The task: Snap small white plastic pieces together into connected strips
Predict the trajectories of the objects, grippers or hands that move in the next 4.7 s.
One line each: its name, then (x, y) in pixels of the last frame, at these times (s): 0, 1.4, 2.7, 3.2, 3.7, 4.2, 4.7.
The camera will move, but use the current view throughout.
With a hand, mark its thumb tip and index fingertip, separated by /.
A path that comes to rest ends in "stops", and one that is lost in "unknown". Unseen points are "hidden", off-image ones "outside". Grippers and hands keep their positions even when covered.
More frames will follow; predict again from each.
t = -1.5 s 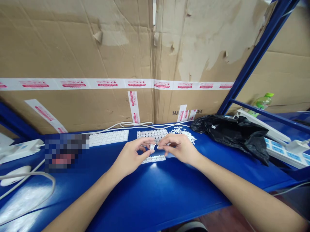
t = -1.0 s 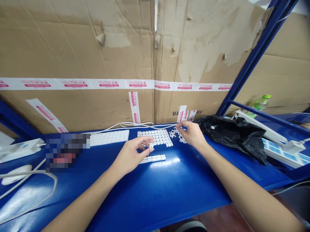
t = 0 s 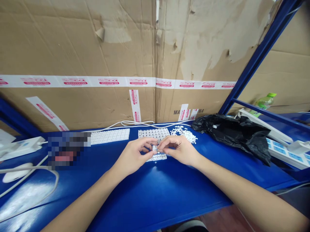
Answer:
small white plastic piece: (155, 148) (155, 148) (155, 150) (158, 153) (159, 153) (169, 150) (170, 157)
left hand: (155, 152)/(158, 142) (159, 154)/(156, 144) (160, 155)/(156, 146) (162, 156)/(158, 138) (162, 157)/(159, 139) (154, 147)/(153, 142) (151, 159)/(152, 152)
right hand: (161, 151)/(159, 152) (162, 145)/(161, 145) (161, 151)/(158, 150) (162, 154)/(154, 151) (161, 154)/(154, 151) (168, 157)/(165, 152) (170, 163)/(166, 154)

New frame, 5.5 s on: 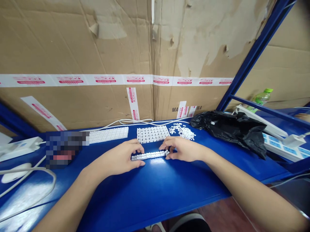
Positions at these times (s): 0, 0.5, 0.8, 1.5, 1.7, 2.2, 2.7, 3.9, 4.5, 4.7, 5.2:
left hand: (146, 162)/(144, 157) (147, 161)/(144, 160) (147, 157)/(145, 159) (147, 157)/(148, 157) (148, 158)/(146, 158) (148, 157)/(146, 158) (142, 162)/(143, 155) (144, 161)/(143, 155) (145, 143)/(143, 145) (146, 143)/(143, 145) (149, 143)/(148, 147)
right hand: (166, 159)/(159, 152) (160, 159)/(155, 151) (158, 158)/(154, 154) (156, 158)/(152, 154) (156, 158)/(153, 154) (156, 158)/(153, 154) (165, 157)/(157, 152) (162, 157)/(158, 154) (170, 141)/(168, 144) (171, 143)/(169, 146) (171, 145)/(169, 148)

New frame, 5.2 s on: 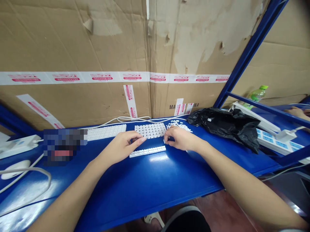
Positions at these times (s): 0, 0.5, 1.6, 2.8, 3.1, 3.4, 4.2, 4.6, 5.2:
small white plastic piece: (144, 138) (151, 144) (147, 136) (150, 137) (150, 138) (149, 138) (148, 135) (152, 141) (152, 140)
left hand: (146, 139)/(145, 143) (153, 143)/(155, 135) (149, 137)/(150, 133) (151, 138)/(151, 135) (151, 138)/(151, 136) (151, 138)/(151, 136) (150, 138)/(150, 131) (154, 145)/(152, 139) (153, 146)/(151, 139)
right hand: (168, 141)/(166, 144) (156, 146)/(155, 148) (174, 127)/(172, 128) (173, 127)/(171, 130) (172, 125)/(170, 126) (170, 128)/(169, 128) (158, 138)/(155, 138) (158, 140)/(153, 139) (158, 141)/(154, 140)

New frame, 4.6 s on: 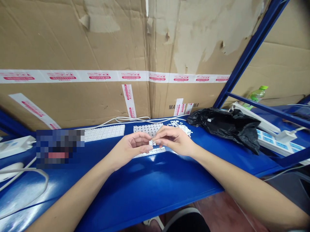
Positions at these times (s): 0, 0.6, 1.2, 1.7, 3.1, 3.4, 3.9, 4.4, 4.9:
small white plastic piece: (151, 142) (151, 142) (153, 143) (147, 137) (149, 141) (151, 144) (151, 144) (150, 145) (151, 138)
left hand: (153, 147)/(151, 140) (152, 148)/(150, 140) (154, 148)/(151, 139) (150, 142)/(148, 135) (154, 148)/(148, 141) (154, 151)/(148, 144) (155, 151)/(149, 144) (154, 150)/(148, 146) (155, 144)/(151, 137)
right hand: (158, 142)/(152, 141) (158, 143)/(153, 142) (158, 138)/(156, 138) (171, 126)/(167, 127) (161, 138)/(159, 141) (157, 144)/(157, 148) (158, 145)/(157, 150) (157, 148)/(156, 151) (157, 142)/(155, 138)

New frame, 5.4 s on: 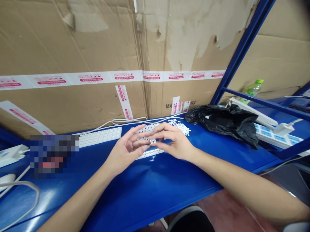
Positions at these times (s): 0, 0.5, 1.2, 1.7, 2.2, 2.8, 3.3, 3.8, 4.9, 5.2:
strip of joined white plastic pieces: (147, 153) (147, 153) (147, 153) (147, 153) (147, 154) (143, 156) stops
small white plastic piece: (153, 142) (158, 135) (167, 146) (166, 149) (164, 149) hidden hidden hidden hidden hidden
left hand: (148, 146)/(145, 126) (143, 137)/(144, 130) (145, 139)/(145, 134) (146, 141)/(147, 137) (145, 139)/(146, 137) (146, 140)/(147, 138) (145, 139)/(147, 139) (145, 139)/(147, 138) (146, 139)/(147, 139) (147, 141)/(148, 139)
right hand: (154, 144)/(149, 141) (157, 140)/(154, 134) (168, 149)/(167, 151) (166, 154)/(163, 150) (164, 155)/(161, 151) (155, 159)/(152, 154) (171, 125)/(169, 127) (164, 136)/(170, 141) (161, 148)/(160, 148) (160, 143)/(160, 143)

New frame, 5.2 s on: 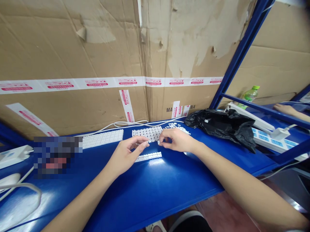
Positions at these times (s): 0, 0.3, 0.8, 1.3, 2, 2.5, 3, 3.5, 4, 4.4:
left hand: (149, 143)/(150, 141) (150, 146)/(152, 138) (144, 137)/(146, 135) (145, 137)/(145, 135) (145, 138)/(145, 136) (145, 138)/(145, 136) (145, 139)/(146, 137) (147, 140)/(148, 138) (149, 143)/(150, 138) (150, 148)/(149, 139)
right hand: (161, 145)/(161, 146) (152, 152)/(153, 152) (178, 122)/(173, 122) (177, 124)/(174, 124) (179, 125)/(176, 125) (178, 124)/(175, 124) (179, 125)/(176, 125) (179, 124)/(176, 123) (163, 133)/(162, 130) (156, 141)/(157, 138)

